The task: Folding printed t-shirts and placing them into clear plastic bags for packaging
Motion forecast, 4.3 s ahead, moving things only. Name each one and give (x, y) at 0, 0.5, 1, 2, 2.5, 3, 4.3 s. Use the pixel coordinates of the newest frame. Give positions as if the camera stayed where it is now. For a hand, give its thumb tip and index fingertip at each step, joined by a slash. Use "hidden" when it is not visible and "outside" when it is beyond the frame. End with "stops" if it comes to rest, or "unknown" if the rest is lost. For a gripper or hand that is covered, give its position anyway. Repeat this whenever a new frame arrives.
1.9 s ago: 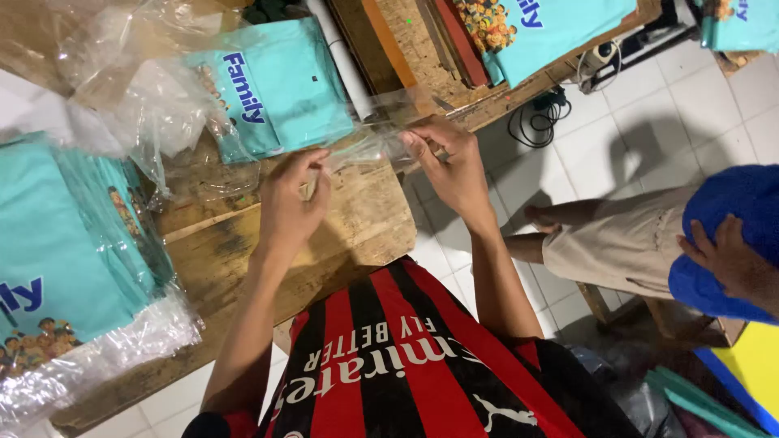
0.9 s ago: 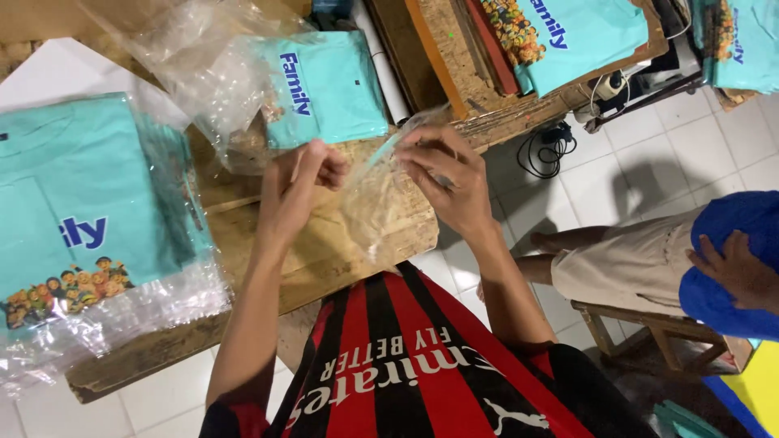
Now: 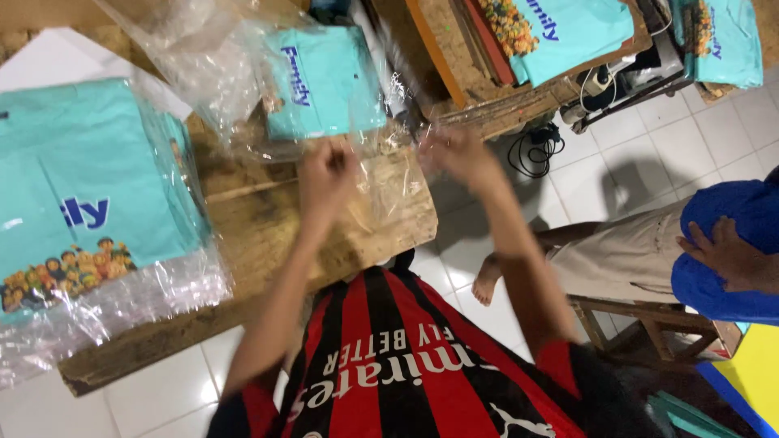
clear plastic bag: (387, 158) (402, 74) (383, 164) (344, 212) (348, 206) (345, 198) (338, 196)
left hand: (359, 153)/(359, 154) (354, 91)/(350, 87) (350, 191)/(352, 191) (369, 220)/(370, 200) (382, 230)/(367, 209) (372, 206)/(359, 180) (368, 167)/(361, 153)
right hand: (427, 139)/(422, 146) (443, 87)/(433, 76) (400, 152)/(389, 139) (391, 199)/(405, 205) (364, 215)/(377, 194) (368, 216)/(374, 219) (391, 184)/(389, 188)

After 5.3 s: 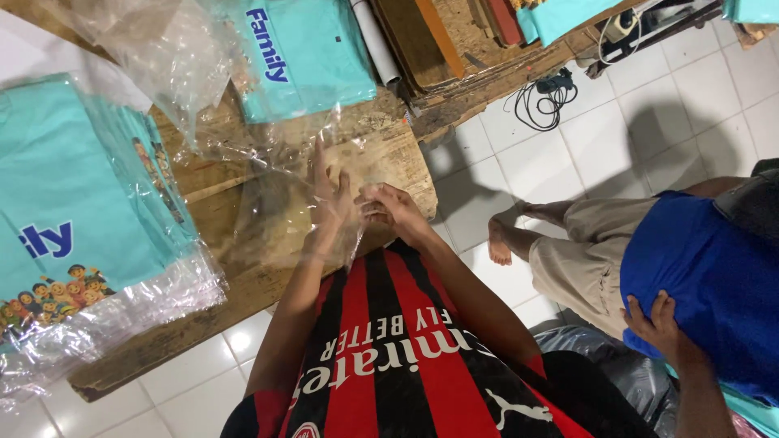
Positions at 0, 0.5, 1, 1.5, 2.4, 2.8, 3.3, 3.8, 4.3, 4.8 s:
clear plastic bag: (310, 189) (328, 192) (344, 187) (313, 184) stops
folded turquoise Family t-shirt: (562, 15) (562, 15) (562, 15) (562, 15) outside outside outside outside outside outside
left hand: (355, 170)/(324, 137) (343, 240)/(344, 208) (299, 162)/(301, 146) (320, 223)/(324, 213) (480, 121)/(481, 125) outside outside outside/(452, 14) outside/(497, 6) (532, 3)/outside
right hand: (373, 188)/(365, 193) (372, 171)/(379, 176) (401, 180)/(404, 179) (485, 151)/(481, 152) outside (532, 40)/(531, 26) (540, 39)/(542, 47) (572, 21)/(570, 18) (557, 39)/(566, 35) (563, 48)/(572, 28)

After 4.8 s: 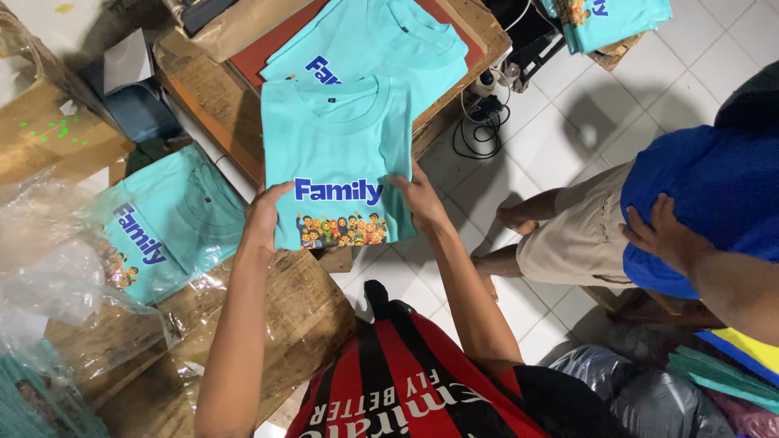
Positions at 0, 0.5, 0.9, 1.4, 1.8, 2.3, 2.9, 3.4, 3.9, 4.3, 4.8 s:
clear plastic bag: (243, 322) (243, 322) (243, 322) (243, 322) (243, 322) (243, 322) (243, 322) (243, 333) (271, 323) (278, 307) (276, 298)
folded turquoise Family t-shirt: (338, 164) (291, 232) (245, 345) (230, 357) (228, 357) (250, 356) (227, 369) (253, 349) (317, 365) (318, 402) (291, 389)
left hand: (306, 180)/(291, 170) (265, 261)/(231, 239) (221, 376)/(196, 357) (241, 376)/(216, 357) (228, 375)/(230, 359) (227, 391)/(217, 375) (251, 404)/(230, 372) (223, 401)/(221, 382) (247, 410)/(237, 400) (243, 376)/(242, 380) (228, 370)/(229, 371)
right hand: (381, 178)/(390, 150) (348, 233)/(347, 190) (297, 322)/(289, 290) (227, 370)/(258, 318) (214, 391)/(246, 332) (286, 355)/(287, 334) (209, 394)/(261, 340) (267, 364)/(273, 334) (337, 388)/(337, 365) (347, 430)/(339, 417) (325, 411)/(318, 396)

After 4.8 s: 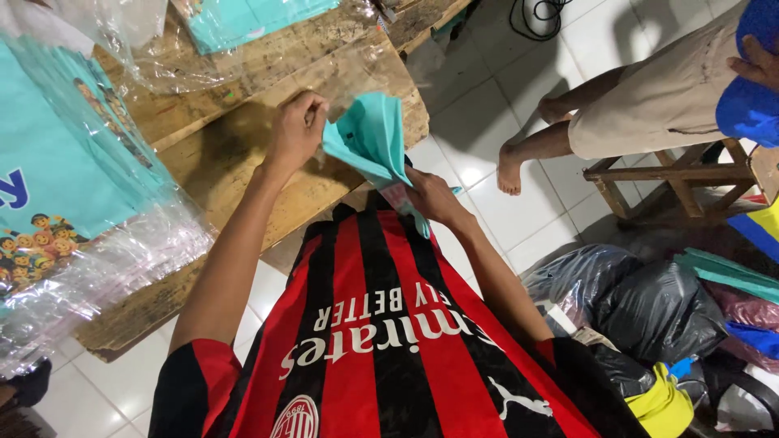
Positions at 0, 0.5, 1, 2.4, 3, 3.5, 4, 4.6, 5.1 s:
clear plastic bag: (347, 91) (348, 90) (329, 96) (328, 119) (346, 126) (331, 140) (317, 143) (320, 145) (325, 149)
folded turquoise Family t-shirt: (380, 156) (394, 150) (384, 134) (350, 123) (344, 116) (323, 119) (300, 120) (299, 121) (297, 128)
left hand: (327, 108)/(327, 111) (335, 99)/(334, 103) (368, 123)/(366, 120) (364, 157)/(334, 151) (366, 184)/(346, 178) (361, 156)/(340, 169) (360, 157)/(346, 171) (326, 141)/(309, 159) (334, 151)/(327, 168)
right hand: (408, 190)/(401, 175) (422, 189)/(414, 171) (408, 172)/(397, 148) (370, 161)/(366, 125) (373, 156)/(354, 115) (360, 153)/(337, 123) (344, 149)/(307, 120) (331, 152)/(321, 134) (338, 158)/(335, 146)

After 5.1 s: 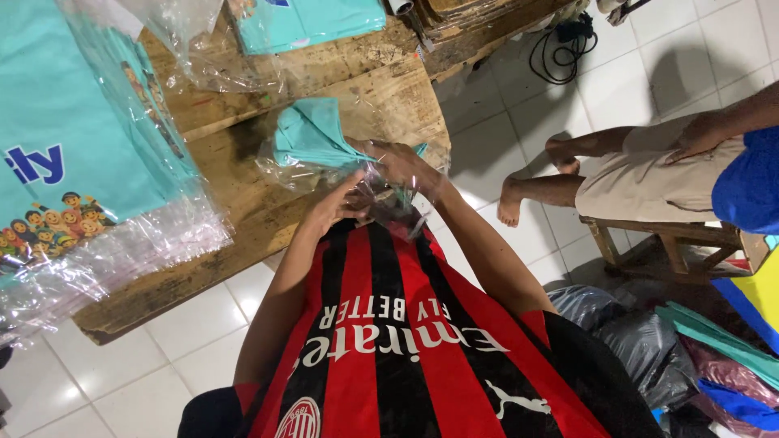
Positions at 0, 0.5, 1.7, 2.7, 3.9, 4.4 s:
clear plastic bag: (347, 161) (348, 164) (328, 148) (340, 151) (354, 166) (389, 79)
folded turquoise Family t-shirt: (331, 141) (347, 155) (328, 148) (344, 153) (354, 166) (393, 77)
left hand: (363, 168)/(349, 181) (335, 174)/(321, 187) (406, 210)/(400, 202) (278, 79)/(281, 77) (333, 201)/(303, 205) (392, 153)/(412, 150)
right hand: (366, 175)/(365, 163) (363, 181)/(349, 148) (299, 135)/(305, 102) (313, 144)/(315, 107) (412, 151)/(416, 139) outside/(321, 2)

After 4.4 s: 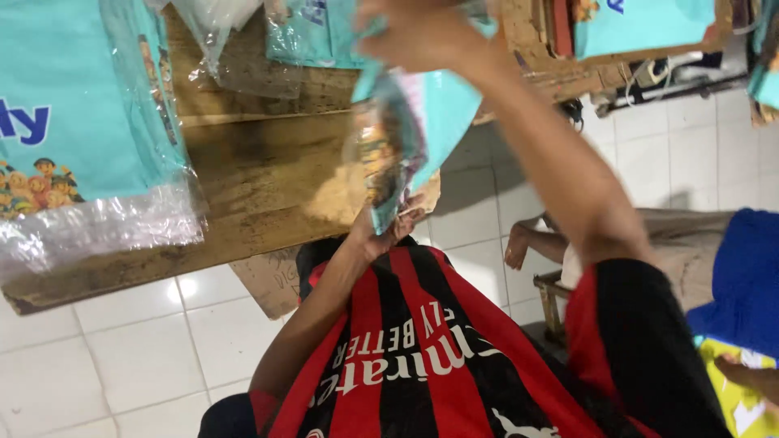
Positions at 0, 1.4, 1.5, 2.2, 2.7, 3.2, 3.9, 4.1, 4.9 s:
clear plastic bag: (408, 128) (181, 208) (183, 224) (382, 193) (369, 189) outside (33, 96) (29, 103) (2, 124)
folded turquoise Family t-shirt: (411, 128) (182, 204) (184, 221) (383, 190) (367, 181) outside (19, 77) (15, 87) outside
left hand: (389, 190)/(408, 192) (194, 295)/(162, 286) (192, 306)/(155, 302) (333, 214)/(336, 203) (262, 267)/(270, 243) (74, 217)/(85, 235) outside/(19, 349) outside unknown
right hand: (363, 40)/(369, 49) (288, 212)/(282, 197) (286, 218)/(283, 208) (472, 180)/(466, 169) (455, 133)/(447, 137) outside outside outside (173, 161)/(135, 149)

